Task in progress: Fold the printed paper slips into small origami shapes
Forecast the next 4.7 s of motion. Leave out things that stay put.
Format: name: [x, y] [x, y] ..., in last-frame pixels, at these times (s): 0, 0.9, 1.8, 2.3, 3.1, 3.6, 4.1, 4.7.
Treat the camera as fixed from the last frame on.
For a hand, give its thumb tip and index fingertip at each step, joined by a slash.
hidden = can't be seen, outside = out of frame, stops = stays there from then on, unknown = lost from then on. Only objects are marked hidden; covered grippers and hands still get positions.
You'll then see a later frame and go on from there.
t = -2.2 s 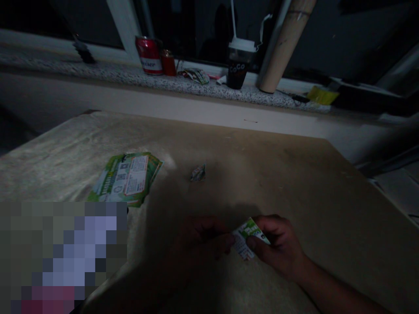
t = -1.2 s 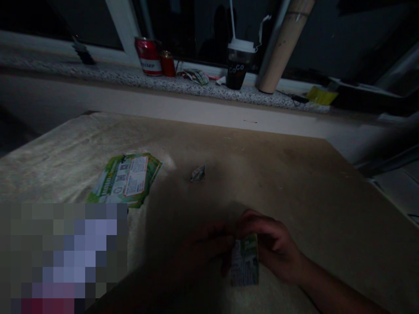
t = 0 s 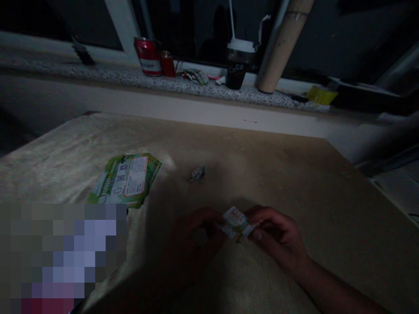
green and white printed paper slip: [236, 224] [238, 218] [239, 225] [237, 234] [241, 236] [241, 235] [240, 236] [237, 232]
left hand: [221, 231]/[224, 224] [223, 226]/[225, 229] [229, 230]/[222, 234] [237, 232]/[234, 240] [234, 231]/[234, 243] [233, 231]/[235, 242] [233, 244]/[236, 238] [237, 239]/[232, 233]
right hand: [253, 231]/[250, 227] [251, 227]/[252, 232] [248, 226]/[254, 240] [243, 235]/[255, 249] [235, 250]/[244, 256] [236, 248]/[242, 258] [238, 246]/[246, 260] [243, 239]/[247, 262]

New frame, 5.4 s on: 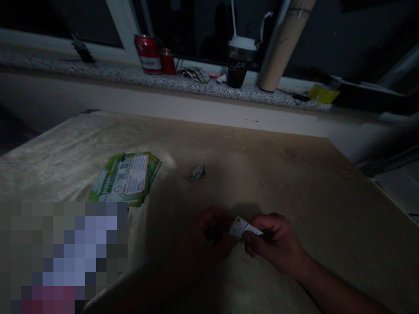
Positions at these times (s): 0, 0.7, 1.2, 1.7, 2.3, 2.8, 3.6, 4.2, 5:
green and white printed paper slip: [243, 228] [244, 232] [245, 226] [246, 225] [250, 232] [251, 229] [251, 235] [247, 227] [245, 230]
left hand: [235, 239]/[232, 225] [236, 240]/[220, 229] [231, 236]/[217, 230] [233, 234]/[223, 229] [239, 242]/[235, 258] [235, 240]/[233, 247] [231, 241]/[231, 251] [232, 236]/[231, 247] [233, 241]/[229, 252]
right hand: [240, 236]/[245, 251] [240, 242]/[247, 255] [242, 234]/[251, 249] [242, 231]/[249, 246] [241, 243]/[245, 254] [237, 240]/[239, 249] [234, 247]/[242, 254] [234, 241]/[237, 246] [235, 242]/[240, 251]

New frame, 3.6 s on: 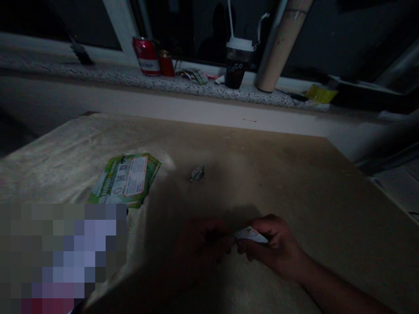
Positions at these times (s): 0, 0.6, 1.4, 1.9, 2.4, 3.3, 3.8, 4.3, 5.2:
green and white printed paper slip: [250, 235] [246, 227] [244, 230] [237, 227] [231, 229] [228, 228] [232, 224] [233, 225] [233, 230]
left hand: [230, 241]/[230, 251] [231, 236]/[230, 247] [232, 241]/[228, 253] [231, 235]/[227, 253] [231, 238]/[227, 252] [229, 234]/[227, 248] [229, 220]/[226, 232] [229, 232]/[234, 224] [233, 236]/[234, 223]
right hand: [233, 248]/[241, 254] [233, 241]/[236, 246] [234, 242]/[239, 251] [236, 238]/[241, 248] [233, 242]/[239, 252] [231, 241]/[238, 249] [236, 231]/[234, 232] [241, 227]/[237, 226] [239, 236]/[235, 235]

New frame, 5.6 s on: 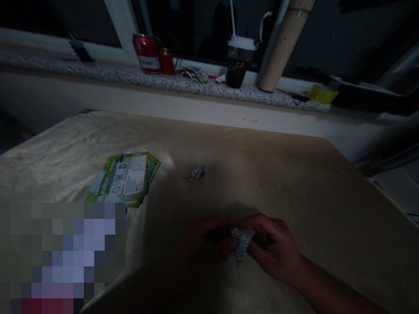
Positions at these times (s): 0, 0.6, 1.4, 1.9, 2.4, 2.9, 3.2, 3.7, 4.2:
green and white printed paper slip: [241, 242] [241, 250] [238, 256] [233, 232] [237, 235] [239, 236] [237, 237] [235, 243] [240, 241]
left hand: [239, 242]/[238, 232] [249, 287]/[243, 237] [253, 286]/[254, 242] [233, 238]/[233, 226] [233, 239]/[237, 245] [236, 240]/[241, 244] [237, 243]/[237, 240] [230, 241]/[234, 248] [229, 241]/[230, 236]
right hand: [243, 236]/[240, 234] [240, 250]/[248, 245] [243, 256]/[251, 254] [247, 247]/[242, 234] [245, 244]/[240, 244] [242, 239]/[245, 243] [240, 243]/[241, 251] [238, 247]/[240, 253] [236, 247]/[238, 250]

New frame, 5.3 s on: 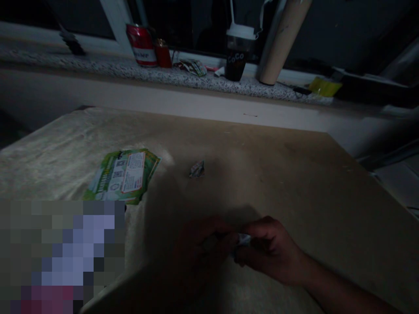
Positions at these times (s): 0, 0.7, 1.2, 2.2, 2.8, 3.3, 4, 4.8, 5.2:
green and white printed paper slip: [242, 242] [239, 261] [240, 254] [240, 256] [241, 257] [239, 269] [238, 258] [241, 237] [238, 236]
left hand: [235, 235]/[235, 247] [243, 243]/[232, 273] [245, 246]/[239, 279] [243, 250]/[244, 277] [244, 246]/[250, 274] [245, 246]/[246, 277] [240, 234]/[236, 261] [247, 233]/[244, 266] [241, 233]/[242, 261]
right hand: [234, 255]/[240, 266] [236, 278]/[248, 305] [242, 252]/[250, 269] [245, 259]/[258, 284] [241, 256]/[260, 279] [241, 269]/[260, 289] [241, 250]/[254, 276] [243, 244]/[245, 266] [241, 244]/[244, 264]

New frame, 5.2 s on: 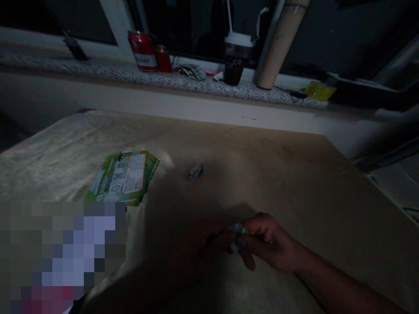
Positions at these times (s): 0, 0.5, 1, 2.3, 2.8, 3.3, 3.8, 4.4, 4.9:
green and white printed paper slip: [236, 235] [234, 228] [233, 230] [237, 227] [237, 233] [235, 236] [235, 241] [238, 220] [254, 229]
left hand: [239, 233]/[240, 261] [233, 220]/[244, 252] unknown
right hand: [238, 243]/[242, 263] [239, 225]/[242, 251] [237, 230]/[243, 254] [241, 223]/[244, 237] [236, 240]/[244, 249] [237, 239]/[244, 253] [241, 235]/[246, 249] [255, 212]/[250, 218] [262, 205]/[257, 211]

